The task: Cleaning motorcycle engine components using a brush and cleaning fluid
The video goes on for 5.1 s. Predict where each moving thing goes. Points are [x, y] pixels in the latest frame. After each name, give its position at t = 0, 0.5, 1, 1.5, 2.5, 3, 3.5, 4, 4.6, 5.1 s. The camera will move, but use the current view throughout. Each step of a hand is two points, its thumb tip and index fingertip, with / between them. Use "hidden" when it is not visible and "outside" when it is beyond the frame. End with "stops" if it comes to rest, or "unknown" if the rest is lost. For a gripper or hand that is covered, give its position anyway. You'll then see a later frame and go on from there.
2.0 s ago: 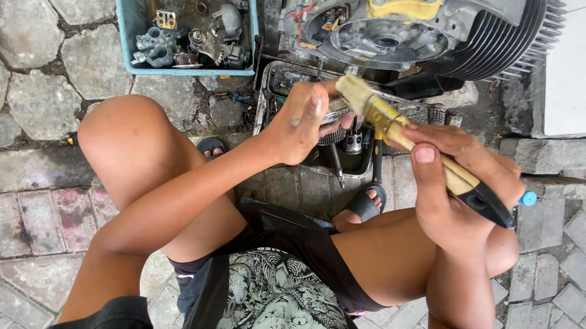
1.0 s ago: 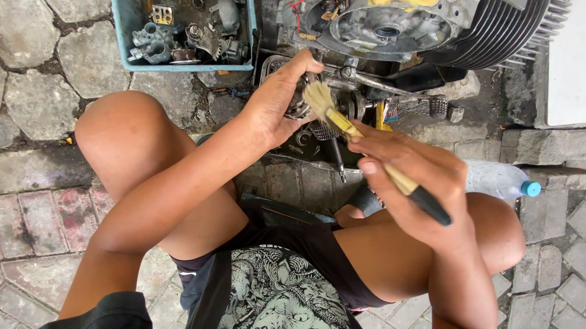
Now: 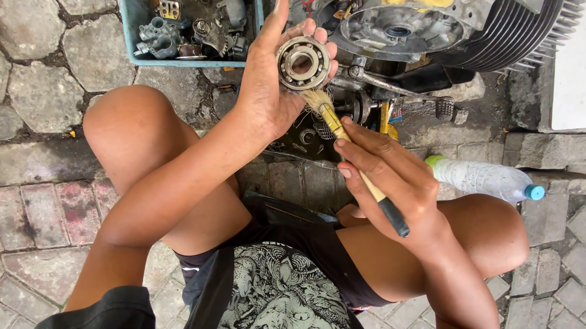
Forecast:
wooden paintbrush with black handle tip: [357, 163] [354, 171] [384, 188] [399, 182] [428, 170] [438, 151] [417, 149] [408, 154] [426, 148] [430, 155]
steel ball bearing: [302, 64] [300, 71] [332, 114] [335, 111] [344, 98] [337, 116] [333, 97] [330, 92] [339, 88] [341, 119]
left hand: [285, 2]/[313, 29] [286, 3]/[310, 32] [340, 40]/[367, 110] [339, 43]/[365, 104] [343, 110]/[372, 83] [338, 53]/[388, 91] [317, 39]/[347, 88] [334, 53]/[344, 80] [345, 49]/[352, 74] [356, 66]/[389, 119]
right hand: [346, 166]/[338, 148] [341, 179]/[335, 161] [365, 186]/[356, 175] [388, 183]/[385, 160] [428, 172]/[410, 166] [439, 136]/[424, 133] [401, 140]/[388, 137] [396, 150]/[382, 143] [415, 135]/[404, 131] [412, 143]/[398, 140]

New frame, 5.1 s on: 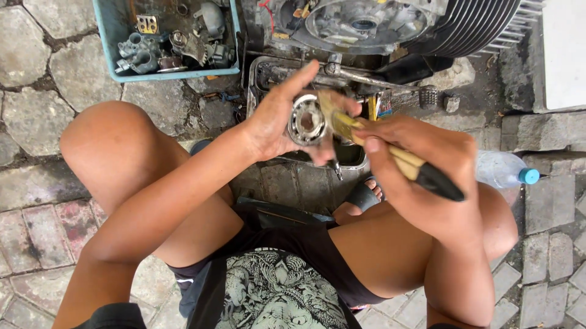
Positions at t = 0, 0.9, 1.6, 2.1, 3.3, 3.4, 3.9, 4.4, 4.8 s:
wooden paintbrush with black handle tip: [389, 149] [385, 154] [359, 175] [350, 175] [359, 170] [359, 161] [347, 173] [356, 161] [354, 179]
steel ball bearing: [308, 120] [316, 112] [307, 113] [300, 103] [300, 92] [309, 93] [302, 97] stops
left hand: [315, 65]/[356, 115] [318, 56]/[342, 70] [312, 51]/[334, 114] [308, 46]/[334, 100] [299, 42]/[330, 79] [310, 50]/[345, 93] [305, 53]/[328, 94] [305, 58]/[331, 97] [307, 60]/[327, 98]
right hand: [370, 139]/[358, 136] [369, 151]/[363, 147] [338, 184]/[332, 177] [333, 188]/[319, 176] [338, 171]/[336, 165] [340, 166]/[340, 154] [324, 170]/[323, 169] [339, 156]/[336, 155] [333, 175]/[325, 169]

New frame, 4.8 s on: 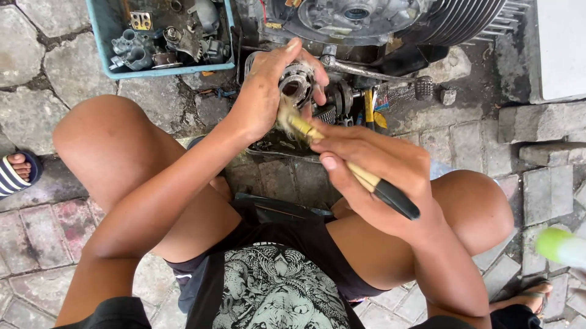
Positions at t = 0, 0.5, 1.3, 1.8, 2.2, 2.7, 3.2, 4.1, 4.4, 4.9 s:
wooden paintbrush with black handle tip: [348, 163] [349, 160] [352, 158] [344, 179] [364, 131] [335, 154] [320, 143] [308, 156] [312, 161] [309, 156]
steel ball bearing: [294, 86] [296, 86] [303, 85] [315, 106] [303, 94] [290, 117] [288, 105] [275, 109] [269, 112] [259, 105]
left hand: [298, 43]/[320, 84] [286, 42]/[325, 85] [292, 58]/[322, 87] [314, 71]/[334, 104] [305, 57]/[322, 89] [285, 86]/[310, 116] [273, 80]/[304, 103] [267, 83]/[296, 102] [255, 82]/[294, 101] [245, 70]/[284, 100]
right hand: [327, 159]/[318, 154] [328, 155]/[329, 157] [338, 165]/[336, 133] [330, 185]/[326, 159] [348, 137]/[342, 116] [318, 154]/[312, 154] [310, 149]/[306, 127] [298, 162]/[288, 149] [302, 166]/[297, 166] [298, 164]/[297, 153]

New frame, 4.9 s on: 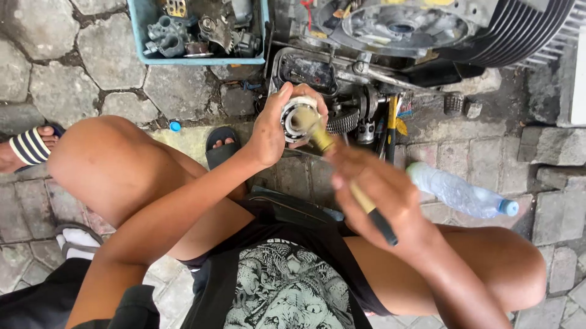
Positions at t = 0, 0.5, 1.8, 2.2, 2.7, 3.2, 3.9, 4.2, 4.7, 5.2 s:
wooden paintbrush with black handle tip: [346, 176] [360, 152] [367, 133] [359, 162] [377, 164] [365, 142] [353, 138] [326, 151] [326, 158] [367, 153]
steel ball bearing: [299, 118] [302, 118] [305, 105] [308, 98] [317, 95] [305, 73] [303, 70] [301, 64] [306, 73] [321, 97]
left hand: [290, 84]/[322, 114] [297, 103]/[322, 96] [302, 71]/[335, 102] [302, 82]/[323, 103] [312, 96]/[327, 111] [299, 44]/[338, 47] [296, 44]/[315, 39] [277, 31]/[306, 33] [290, 27]/[323, 40] [314, 51]/[355, 69]
right hand: [335, 183]/[334, 172] [349, 165]/[347, 150] [357, 138]/[350, 118] [346, 169]/[339, 163] [366, 161]/[356, 161] [354, 143]/[342, 128] [344, 141]/[340, 120] [315, 156]/[320, 134] [316, 170]/[309, 145] [358, 153]/[347, 132]

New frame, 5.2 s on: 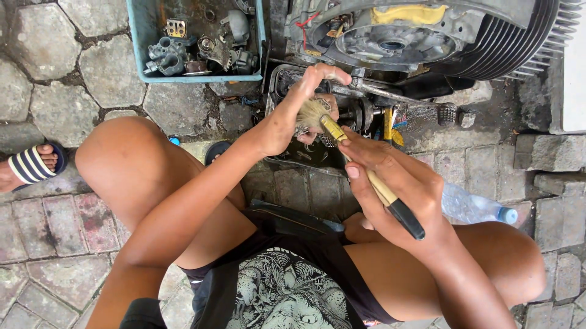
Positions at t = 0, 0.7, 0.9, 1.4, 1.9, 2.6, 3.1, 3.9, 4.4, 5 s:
wooden paintbrush with black handle tip: [362, 167] [358, 148] [349, 147] [347, 133] [294, 121] [247, 71] [257, 85] outside outside [232, 17]
steel ball bearing: [316, 113] [309, 100] [299, 100] [284, 85] hidden hidden hidden hidden hidden hidden
left hand: [307, 71]/[348, 86] [303, 62]/[337, 79] [293, 66]/[318, 81] [275, 46]/[301, 66] unknown
right hand: [354, 167]/[342, 147] [348, 152]/[342, 137] [338, 151]/[328, 140] [337, 126]/[328, 126] [284, 111]/[284, 121] [237, 52]/[240, 79] [239, 68]/[244, 84] outside outside outside

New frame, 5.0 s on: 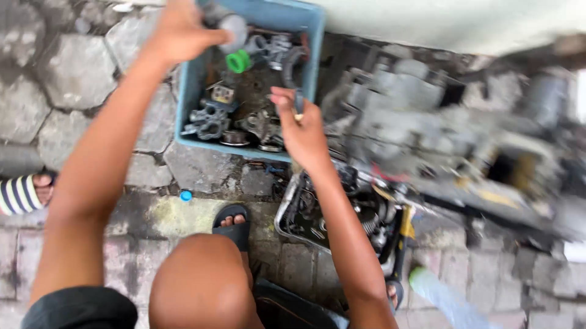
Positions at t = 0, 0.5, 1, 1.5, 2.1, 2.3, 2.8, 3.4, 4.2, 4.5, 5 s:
wooden paintbrush with black handle tip: [299, 123] [462, 265] outside outside outside outside outside outside outside outside outside
grey metal piston: [233, 33] [401, 213] [434, 295] [404, 297] [407, 281] [404, 276] [406, 294] [403, 296] [422, 319] [394, 272] [399, 279]
left hand: [230, 37]/[217, 4] [402, 240]/[400, 169] [443, 278]/[438, 263] [430, 295]/[420, 255] [412, 293]/[432, 272] [411, 292]/[426, 264] [413, 307]/[436, 284] [416, 314]/[431, 279] outside/[452, 299] [399, 264]/[420, 255] [400, 275]/[432, 264]
right hand: [282, 97]/[274, 90] [440, 257]/[441, 190] outside outside outside outside outside outside outside outside outside

